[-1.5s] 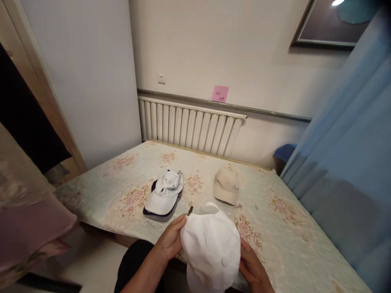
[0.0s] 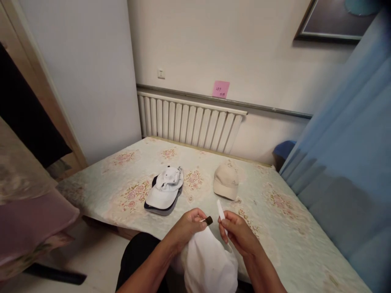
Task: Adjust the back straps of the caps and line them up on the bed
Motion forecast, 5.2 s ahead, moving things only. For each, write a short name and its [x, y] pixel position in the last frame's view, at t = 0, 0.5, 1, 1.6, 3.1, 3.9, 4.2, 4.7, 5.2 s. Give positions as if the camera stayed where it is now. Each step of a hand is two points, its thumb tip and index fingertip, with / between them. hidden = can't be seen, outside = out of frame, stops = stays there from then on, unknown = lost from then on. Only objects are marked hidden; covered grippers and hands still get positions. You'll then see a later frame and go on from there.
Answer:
white baseball cap with brass buckle: [209, 262] [206, 268] [204, 271] [207, 276] [199, 277] [197, 278] [197, 280] stops
left hand: [208, 224]/[206, 222] [210, 229]/[209, 226] [211, 232]/[208, 230] [208, 239]/[209, 235] [196, 233]/[196, 226] [197, 235]/[196, 227] [198, 235]/[196, 228] [200, 239]/[199, 230] [202, 241]/[200, 232]
right hand: [220, 219]/[219, 223] [210, 227]/[209, 228] [210, 233]/[210, 236] [210, 235]/[211, 240] [211, 232]/[217, 246] [209, 230]/[216, 244] [208, 231]/[214, 246] [204, 235]/[211, 247] [207, 232]/[212, 246]

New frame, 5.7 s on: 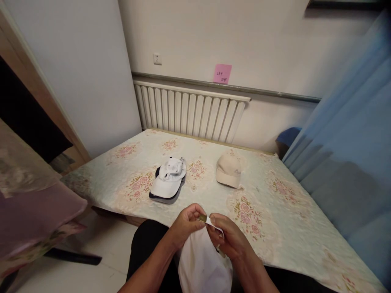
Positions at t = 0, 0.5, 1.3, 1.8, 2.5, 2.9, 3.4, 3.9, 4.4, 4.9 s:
white baseball cap with brass buckle: [204, 263] [205, 262] [208, 262] [211, 241] [220, 224] [217, 235] [215, 240] [214, 242] stops
left hand: [206, 224]/[204, 217] [207, 223]/[205, 217] [209, 225]/[206, 218] [216, 203]/[214, 196] [216, 201]/[210, 199] [218, 213]/[210, 208] [215, 214]/[211, 219] [209, 220]/[206, 221] [205, 220]/[203, 220] [210, 221]/[206, 225]
right hand: [211, 217]/[215, 231] [210, 220]/[214, 230] [209, 222]/[210, 218] [218, 201]/[217, 193] [217, 201]/[214, 198] [216, 214]/[214, 211] [217, 221]/[215, 219] [219, 225]/[217, 225] [218, 227]/[216, 226] [219, 233]/[213, 226]

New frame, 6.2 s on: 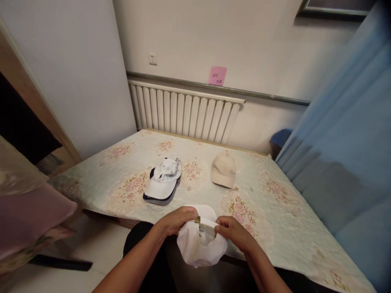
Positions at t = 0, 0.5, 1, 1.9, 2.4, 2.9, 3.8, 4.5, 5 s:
left hand: [199, 215]/[200, 221] [199, 221]/[202, 218] [204, 217]/[204, 217] [206, 224]/[203, 218] [203, 224]/[202, 218] [203, 224]/[203, 219] [202, 226]/[203, 220] stops
right hand: [215, 229]/[216, 234] [212, 234]/[211, 235] [202, 227]/[202, 224] [207, 222]/[206, 219] [205, 221]/[205, 224] stops

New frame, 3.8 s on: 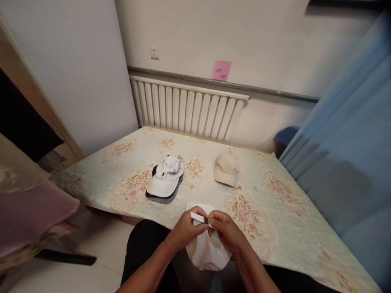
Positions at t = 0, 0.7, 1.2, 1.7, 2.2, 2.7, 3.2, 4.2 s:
left hand: [207, 226]/[207, 220] [206, 229]/[207, 218] [205, 227]/[206, 216] [206, 227]/[206, 220] [208, 231]/[208, 223] [196, 222]/[198, 217] [194, 220]/[197, 216] [197, 222]/[199, 220]
right hand: [209, 220]/[211, 226] [210, 220]/[212, 226] [208, 219]/[210, 225] [205, 226]/[210, 229] [206, 229]/[211, 231] [216, 233]/[214, 232] [219, 220]/[216, 218] [220, 220]/[219, 219]

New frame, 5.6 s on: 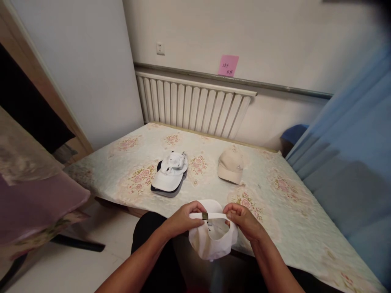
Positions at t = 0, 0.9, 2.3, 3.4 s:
white baseball cap with brass buckle: [213, 234] [213, 234] [221, 227] [222, 231]
left hand: [204, 222]/[206, 215] [206, 216]/[208, 214] [218, 223]/[219, 219] [214, 230]/[223, 221]
right hand: [226, 214]/[225, 214] [226, 215]/[225, 213] [233, 211]/[228, 208] [231, 222]/[229, 223]

